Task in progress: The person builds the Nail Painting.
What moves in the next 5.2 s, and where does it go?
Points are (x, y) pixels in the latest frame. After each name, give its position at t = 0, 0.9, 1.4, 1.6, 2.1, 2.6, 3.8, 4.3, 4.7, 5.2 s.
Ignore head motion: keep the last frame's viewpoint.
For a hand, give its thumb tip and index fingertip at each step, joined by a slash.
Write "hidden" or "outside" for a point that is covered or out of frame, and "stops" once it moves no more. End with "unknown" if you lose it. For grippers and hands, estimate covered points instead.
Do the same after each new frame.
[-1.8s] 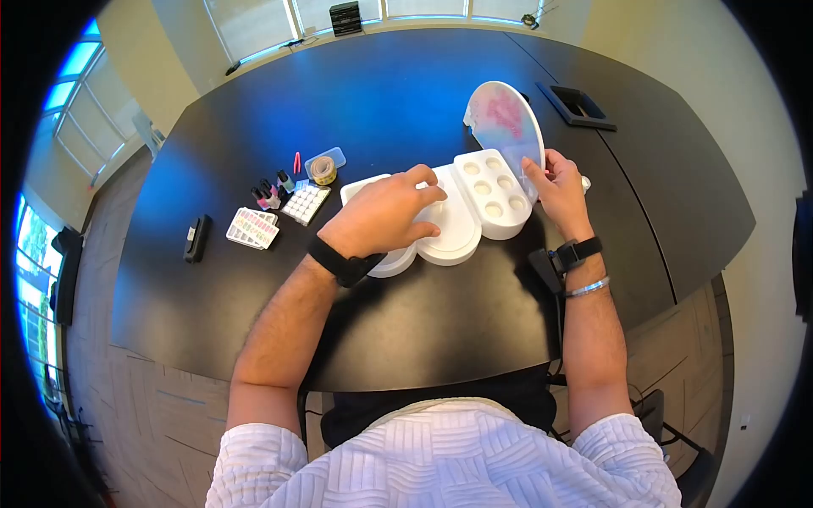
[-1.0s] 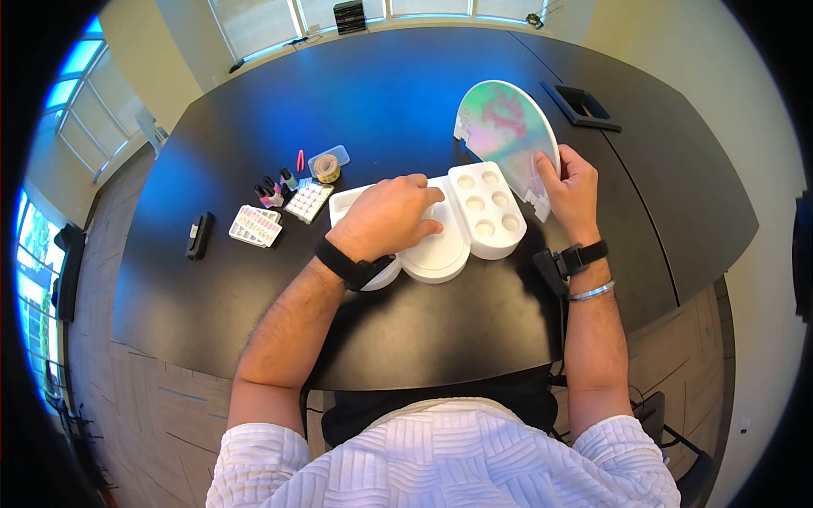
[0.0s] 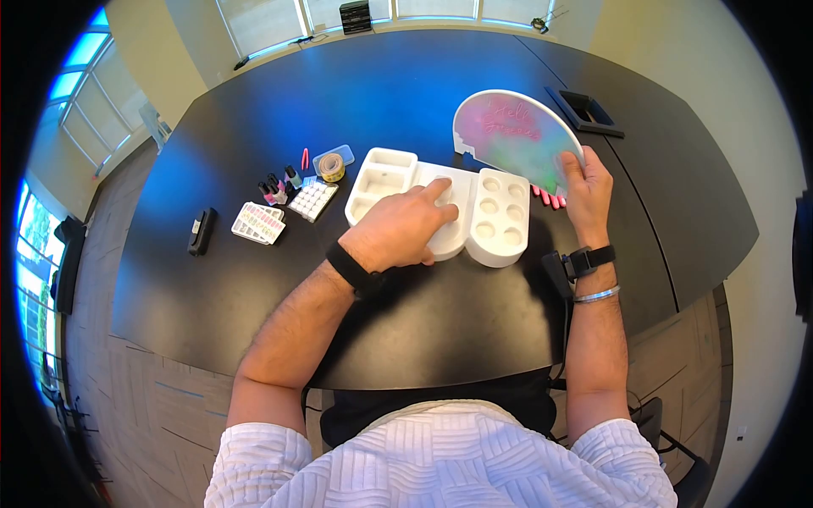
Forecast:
white compartment tray base: (445, 207) (435, 164) (425, 178) (395, 245) (395, 245) (395, 245) (395, 245) (395, 245) hidden hidden
semicircular holographic backboard: (516, 137) (547, 139) (549, 137) (549, 125) (459, 134) (436, 154) (460, 177) (456, 178) (467, 178) (469, 180)
left hand: (426, 252)/(446, 216) (392, 201)/(399, 205) (387, 188)/(393, 187) (434, 166)/(432, 147) (453, 143)/(437, 97) (401, 130)/(408, 107) (434, 160)/(440, 138) (430, 153)/(436, 132) (442, 160)/(448, 139) (445, 159)/(455, 140)
right hand: (563, 147)/(561, 149) (577, 147)/(576, 147) (580, 145)/(587, 155) (562, 151)/(576, 166) (463, 229)/(478, 212) (538, 156)/(548, 154) stops

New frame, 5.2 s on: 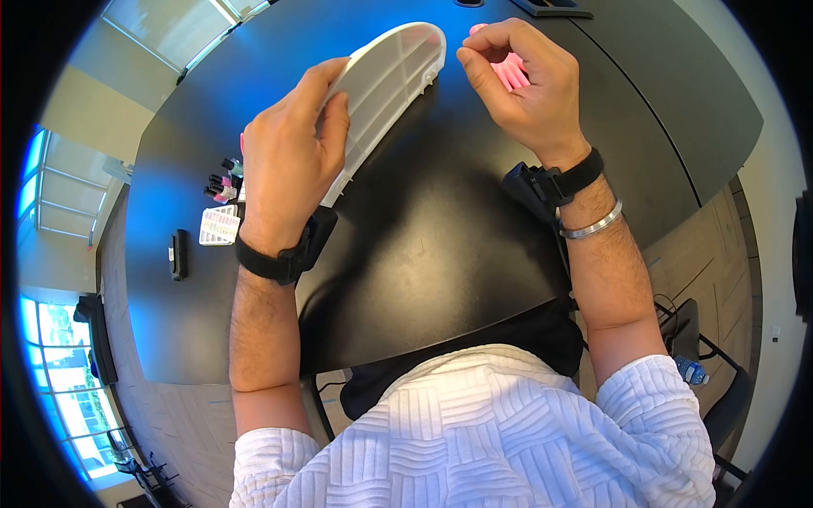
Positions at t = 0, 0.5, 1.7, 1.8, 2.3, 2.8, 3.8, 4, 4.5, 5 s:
white compartment tray base: hidden hidden (348, 200) (356, 188) (361, 158) (372, 186) (381, 186) stops
semicircular holographic backboard: (381, 102) (372, 101) (352, 112) (348, 114) (335, 119) (324, 105) (343, 104) (342, 105) (345, 110) (339, 106)
left hand: (340, 89)/(345, 62) (332, 80)/(325, 58) (374, 112)/(345, 55) (388, 116)/(356, 54) (386, 134)/(378, 110) (313, 91)/(305, 54) (314, 100)/(328, 45) (311, 100)/(327, 46) (305, 98)/(324, 47) (317, 104)/(325, 51)
right hand: (462, 48)/(474, 42) (460, 50)/(472, 47) (455, 56)/(462, 52) (449, 55)/(462, 48) (393, 191)/(375, 65) (463, 88)/(423, 39) (453, 83)/(461, 74) (454, 84)/(463, 77) (459, 87)/(468, 81) (457, 91)/(468, 84)

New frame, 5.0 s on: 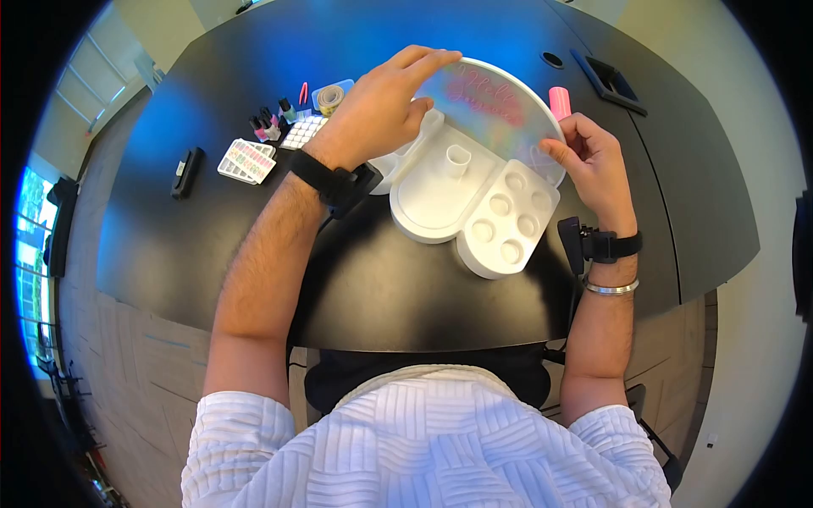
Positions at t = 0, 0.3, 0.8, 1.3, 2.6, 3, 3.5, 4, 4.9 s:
white compartment tray base: (451, 190) (455, 188) (466, 180) (436, 171) stops
semicircular holographic backboard: (489, 112) (485, 107) (472, 98) (452, 72) stops
pink practice hand model: (560, 104) (560, 104) (560, 104) (571, 120) (420, 102) (428, 120) (439, 131) (440, 137) (448, 139)
left hand: (423, 93)/(458, 52) (415, 100)/(433, 52) (398, 83)/(383, 81) (376, 73)/(363, 66) (459, 100)/(473, 70) (441, 113)/(453, 98) (432, 133)/(449, 112) (420, 137)/(434, 123) (430, 132)/(434, 130)
right hand: (541, 141)/(551, 139) (537, 157)/(551, 144) (578, 133)/(587, 131) (561, 161)/(579, 153) (563, 131)/(559, 128) (508, 152)/(516, 139) (477, 187)/(472, 170) (475, 189)/(467, 160) (477, 190)/(466, 156)

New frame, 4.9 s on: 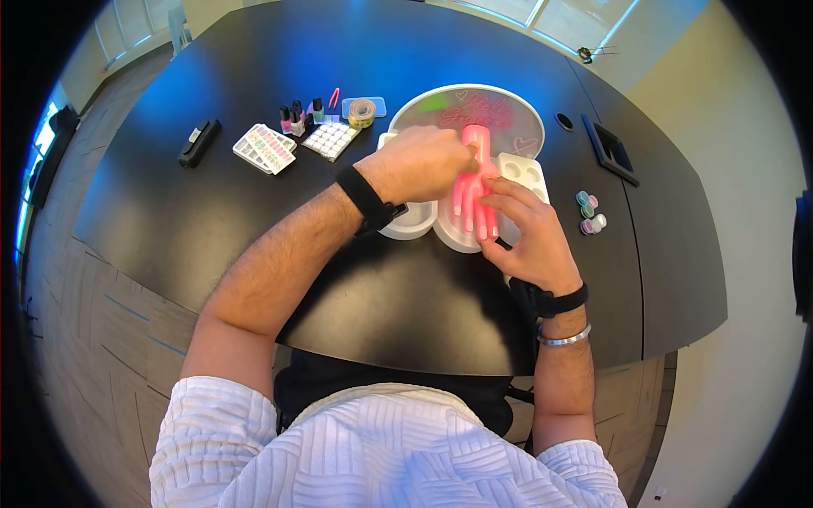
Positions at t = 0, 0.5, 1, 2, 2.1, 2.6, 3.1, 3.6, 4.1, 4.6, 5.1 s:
small round clear jar with gold contents: (362, 113) (362, 113) (362, 113) (367, 116) (372, 113) (386, 109) (405, 104) (434, 162) (435, 167) (433, 170) (426, 171)
left hand: (453, 169)/(455, 167) (440, 173)/(452, 174) (440, 173)/(457, 173) (369, 101)/(372, 88) (373, 111)/(378, 97) (365, 120)/(369, 111) (406, 104)/(411, 88) (428, 164)/(447, 149) (427, 166)/(445, 155) (426, 171)/(443, 155) (422, 140)/(431, 122)
right hand: (486, 230)/(483, 198) (485, 233)/(484, 200) (482, 237)/(485, 198) (548, 185)/(556, 184) stops

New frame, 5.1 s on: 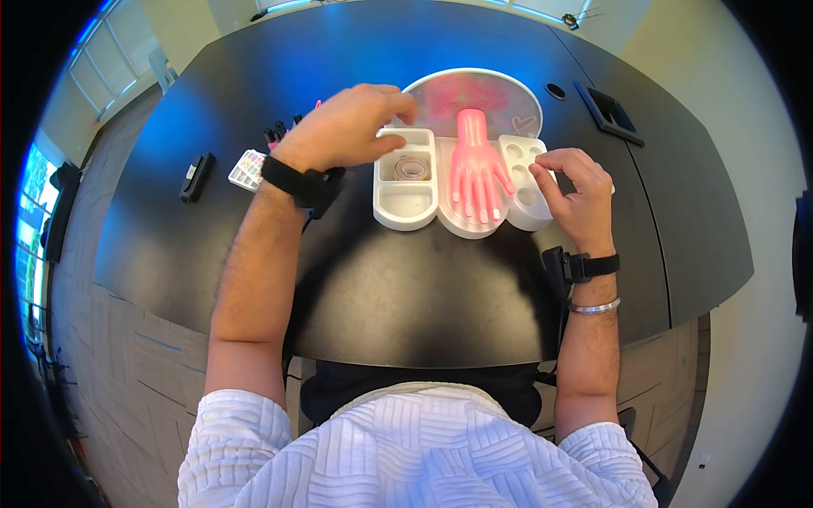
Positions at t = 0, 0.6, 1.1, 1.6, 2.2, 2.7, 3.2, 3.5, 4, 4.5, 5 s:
clear rectangular plastic lid: (353, 113) (353, 113) (353, 113) (353, 113) (353, 113) (353, 113) (353, 113) (353, 113) (365, 121) (361, 129) (359, 125)
left hand: (400, 138)/(406, 118) (328, 106)/(331, 96) (312, 126)/(325, 117) (314, 122)/(323, 117) (383, 125)/(380, 117) (392, 147)/(381, 141) (359, 105)/(352, 101) (339, 101)/(341, 93) (357, 136)/(357, 114) (353, 141)/(350, 107) (355, 139)/(347, 98)

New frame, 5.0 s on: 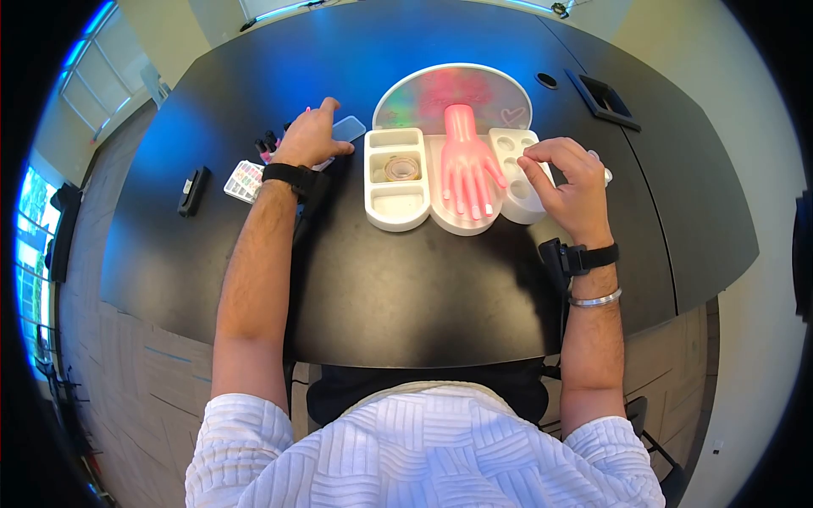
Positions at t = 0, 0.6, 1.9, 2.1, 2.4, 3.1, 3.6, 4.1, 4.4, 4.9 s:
clear rectangular plastic lid: (346, 130) (349, 104) (399, 165) stops
nail sticker sheets: (244, 182) (244, 182) (244, 182) (244, 182) (244, 182) (244, 182) (259, 184) (260, 184) (260, 183) (254, 135)
left hand: (345, 143)/(335, 103) (343, 120)/(329, 76) (386, 180)/(388, 150) (385, 182)/(390, 155) (386, 183)/(388, 157) (310, 144)/(301, 136) (259, 157)/(236, 149) (268, 178)/(231, 161) (265, 174)/(232, 162) (240, 115)/(224, 112)

